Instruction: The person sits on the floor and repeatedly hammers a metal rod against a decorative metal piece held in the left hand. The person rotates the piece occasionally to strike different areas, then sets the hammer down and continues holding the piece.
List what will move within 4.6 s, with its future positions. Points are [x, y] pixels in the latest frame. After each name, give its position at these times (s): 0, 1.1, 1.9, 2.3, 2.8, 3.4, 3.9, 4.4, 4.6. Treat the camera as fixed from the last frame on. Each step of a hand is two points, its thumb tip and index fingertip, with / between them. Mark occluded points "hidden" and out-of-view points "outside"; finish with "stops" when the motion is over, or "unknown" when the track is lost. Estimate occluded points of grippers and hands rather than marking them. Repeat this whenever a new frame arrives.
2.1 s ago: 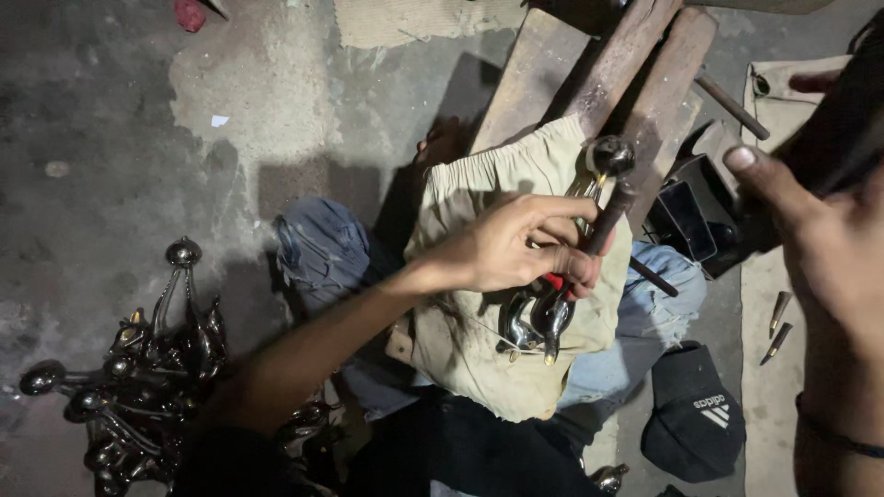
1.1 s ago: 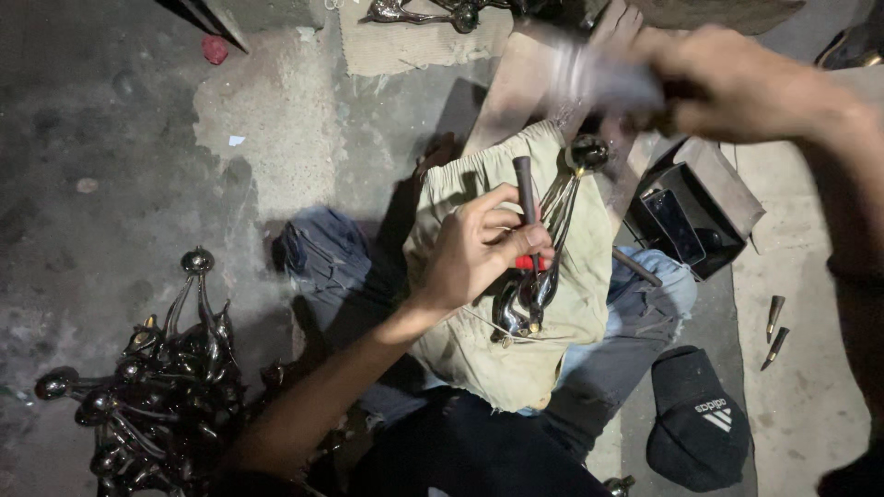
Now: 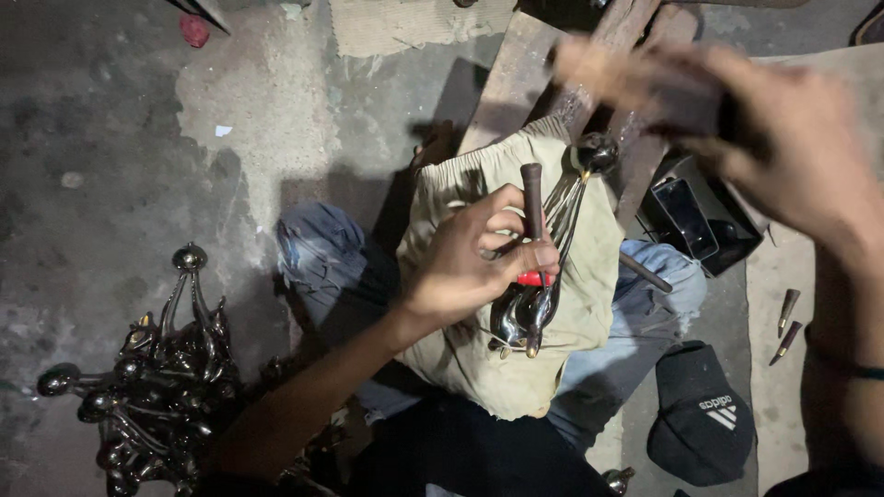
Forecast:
dark metal chisel rod: [536, 221] [573, 226] [626, 268] [632, 274] [589, 233] [608, 285] [607, 288] [623, 291] [625, 290]
wooden mallet block: [646, 86] [682, 77] [748, 272] [768, 292] [830, 292] outside [842, 205] [730, 286] [721, 292]
left hand: [557, 251]/[546, 229] [575, 254]/[580, 219] [596, 283]/[646, 268] [589, 276]/[646, 255] [580, 276]/[601, 244] [604, 315]/[622, 267] [605, 313]/[622, 277] [595, 310]/[633, 272] [601, 323]/[635, 275]
right hand: [664, 141]/[666, 49] [689, 180]/[669, 97] [711, 306]/[737, 276] [773, 323]/[797, 282] [732, 310]/[796, 260] [774, 276]/[840, 240] [750, 275]/[794, 213] [719, 312]/[754, 252] [692, 314]/[737, 250]

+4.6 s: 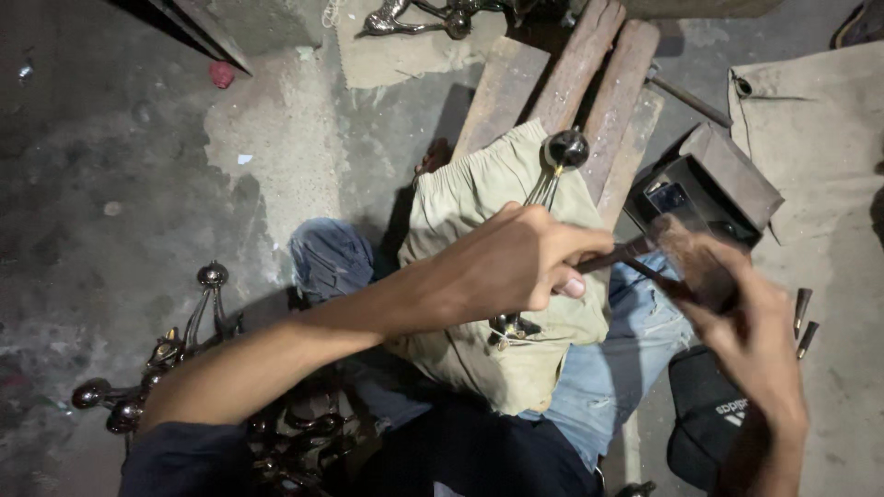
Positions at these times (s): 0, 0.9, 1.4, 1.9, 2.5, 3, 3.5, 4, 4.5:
dark metal chisel rod: [601, 260] [611, 254] [614, 260] [558, 240] [548, 277] [544, 271] [520, 272] [530, 298] [510, 271]
wooden mallet block: [698, 264] [717, 273] [722, 269] [725, 262] [832, 173] [747, 170] [704, 207] [740, 213] [688, 246]
left hand: [580, 290]/[610, 247] [587, 286]/[626, 239] [589, 287]/[625, 253] [564, 268]/[564, 235] [565, 288]/[551, 266] [554, 273]/[551, 263] [535, 285]/[536, 269] [542, 301]/[542, 281] [526, 279]/[524, 258]
right hand: [673, 287]/[707, 222] [648, 294]/[690, 266] [658, 292]/[693, 260] [661, 279]/[694, 250] [751, 245]/[773, 168] [749, 267]/[701, 173] [724, 268]/[717, 167] [725, 284]/[704, 203] [719, 281]/[705, 194]

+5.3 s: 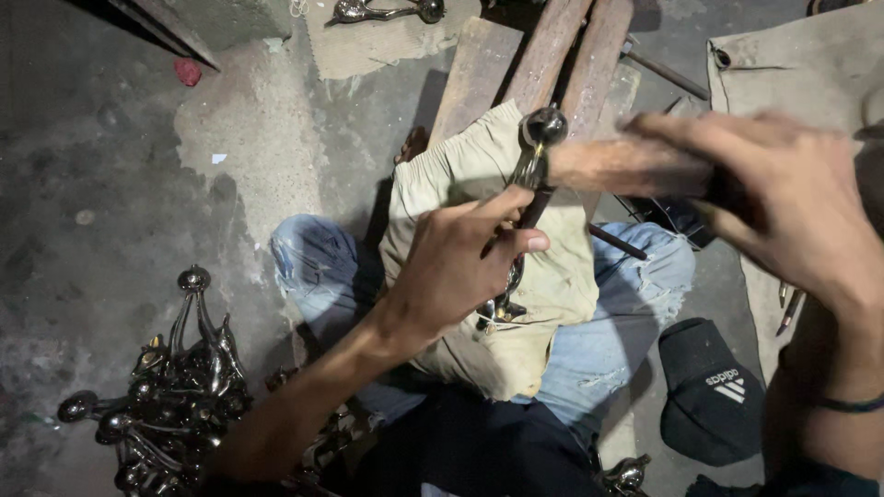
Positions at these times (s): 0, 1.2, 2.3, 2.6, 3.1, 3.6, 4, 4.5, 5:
dark metal chisel rod: [528, 222] [566, 212] [581, 217] [583, 217] [584, 220] [572, 209] [568, 188] [533, 170] [531, 177]
wooden mallet block: [642, 168] [706, 137] [673, 246] [687, 235] [719, 216] [705, 189] [643, 210] [694, 257] [721, 57]
left hand: [546, 233]/[534, 215] [559, 236]/[571, 192] [563, 248]/[600, 201] [565, 244]/[596, 203] [560, 245]/[599, 213] [556, 237]/[580, 185] [555, 217]/[584, 188] [535, 199]/[552, 173] [526, 199]/[552, 175]
right hand: [698, 183]/[693, 91] [654, 216]/[653, 153] [618, 266]/[646, 235] [634, 255]/[662, 224] [646, 241]/[681, 206] [637, 229]/[670, 177] [614, 244]/[637, 208] [654, 234]/[695, 224] [644, 131]/[677, 102]

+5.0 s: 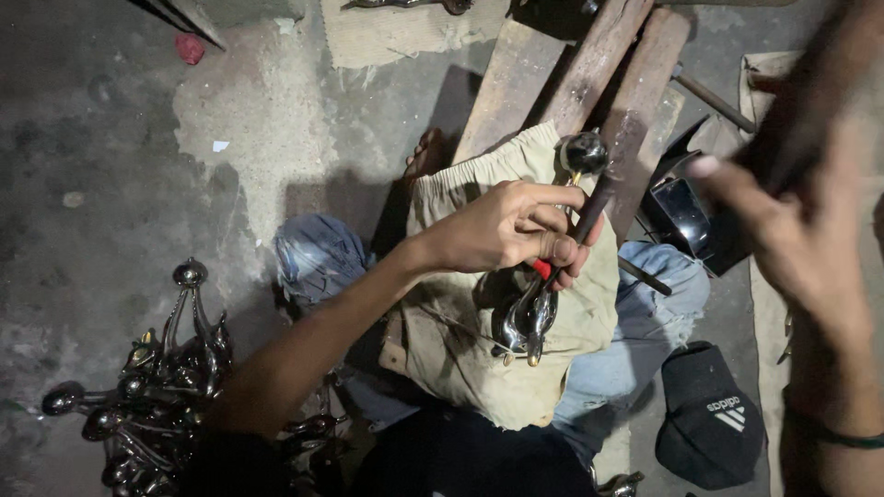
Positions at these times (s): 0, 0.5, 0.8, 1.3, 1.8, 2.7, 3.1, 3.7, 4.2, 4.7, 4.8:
dark metal chisel rod: [583, 228] [563, 225] [544, 220] [531, 223] [567, 222] [592, 230] [597, 233] [586, 195] [630, 263] [635, 289] [640, 291]
wooden mallet block: [808, 117] [642, 159] [627, 136] [584, 154] [664, 108] [732, 140] [778, 135] [724, 243] [742, 324] [844, 309] [840, 305]
left hand: [578, 254]/[604, 226] [566, 248]/[576, 237] [556, 242]/[559, 231] [545, 249]/[540, 229] [574, 253]/[566, 231] [590, 262]/[599, 215] [591, 269]/[602, 230] [605, 226]/[607, 209] [600, 293]/[643, 259] [605, 291]/[668, 271] [607, 295]/[673, 279]
right hand: [706, 184]/[748, 158] [664, 187]/[654, 113] [667, 165]/[617, 88] [650, 177]/[569, 117] [637, 177]/[658, 102] [680, 228]/[665, 166] [699, 184]/[749, 111] [668, 260]/[712, 224] [702, 297]/[717, 306] [759, 292]/[830, 266] [740, 304]/[800, 269]

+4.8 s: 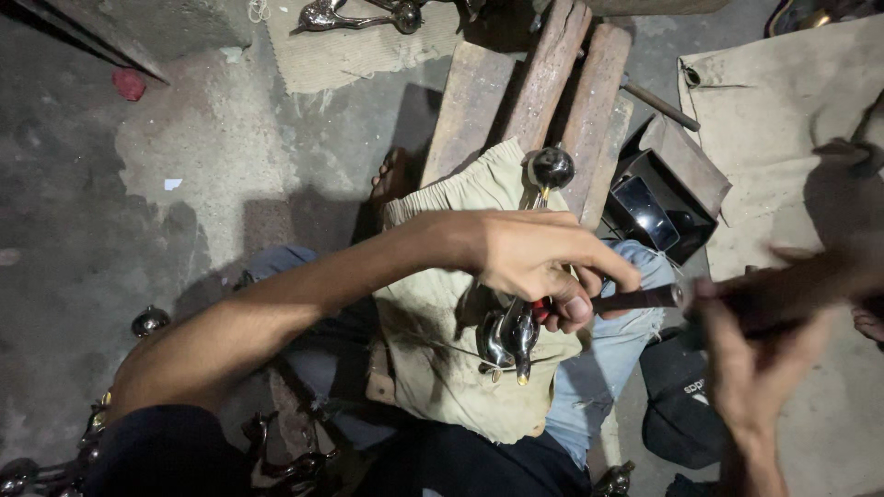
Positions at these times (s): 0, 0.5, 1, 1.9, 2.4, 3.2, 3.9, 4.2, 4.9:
dark metal chisel rod: [619, 301] [614, 324] [609, 322] [546, 260] [514, 249] [516, 250] [579, 261] stops
wooden mallet block: [794, 294] [715, 343] [774, 348] [760, 291] [781, 252] [564, 175] [700, 225] [736, 207] [658, 209]
left hand: [590, 308]/[647, 286] [570, 304]/[631, 309] [553, 305]/[608, 305] [552, 290]/[563, 268] [528, 276]/[528, 254] [532, 269]/[528, 247] [578, 298]/[577, 230] [579, 300]/[584, 240] [575, 293]/[582, 231]
right hand: [708, 301]/[757, 265] [696, 320]/[731, 298] [761, 323]/[769, 308] [703, 302]/[753, 287] [722, 244]/[743, 243] [630, 191]/[563, 130] [668, 264]/[700, 218] [694, 233]/[754, 159] [675, 247]/[668, 179]

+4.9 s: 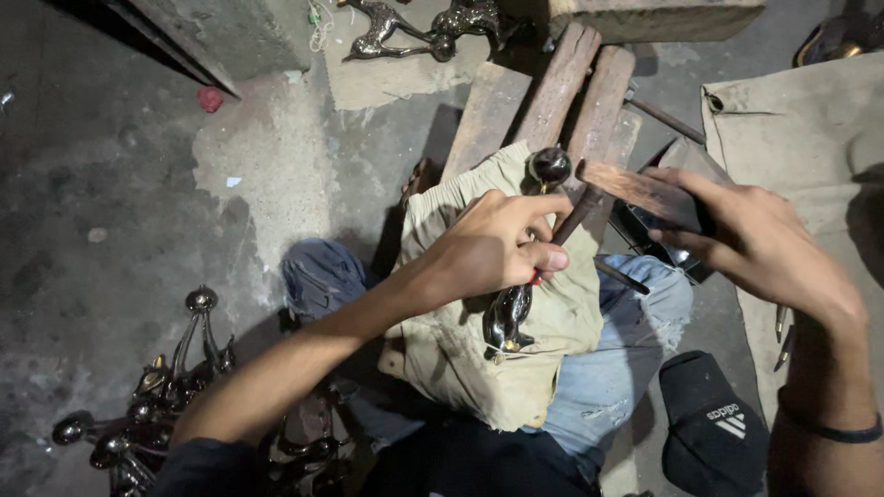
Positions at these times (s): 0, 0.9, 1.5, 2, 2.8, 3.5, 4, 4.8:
dark metal chisel rod: [568, 228] [586, 247] [589, 238] [579, 237] [530, 210] [528, 252] [526, 256] [526, 210]
wooden mallet block: [649, 197] [665, 237] [690, 245] [659, 227] [715, 193] [741, 125] [652, 127] [683, 163]
left hand: [562, 260]/[572, 208] [576, 270]/[595, 223] [576, 265]/[592, 219] [567, 261]/[584, 236] [544, 243]/[543, 218] [537, 270]/[527, 247] [535, 270]/[518, 249] [535, 234]/[536, 210]
right hand: [665, 233]/[658, 170] [639, 264]/[662, 204] [648, 273]/[683, 244] [643, 248]/[672, 181] [658, 225]/[689, 177] [705, 193]/[728, 116] [648, 193]/[634, 92] [682, 225]/[684, 137]

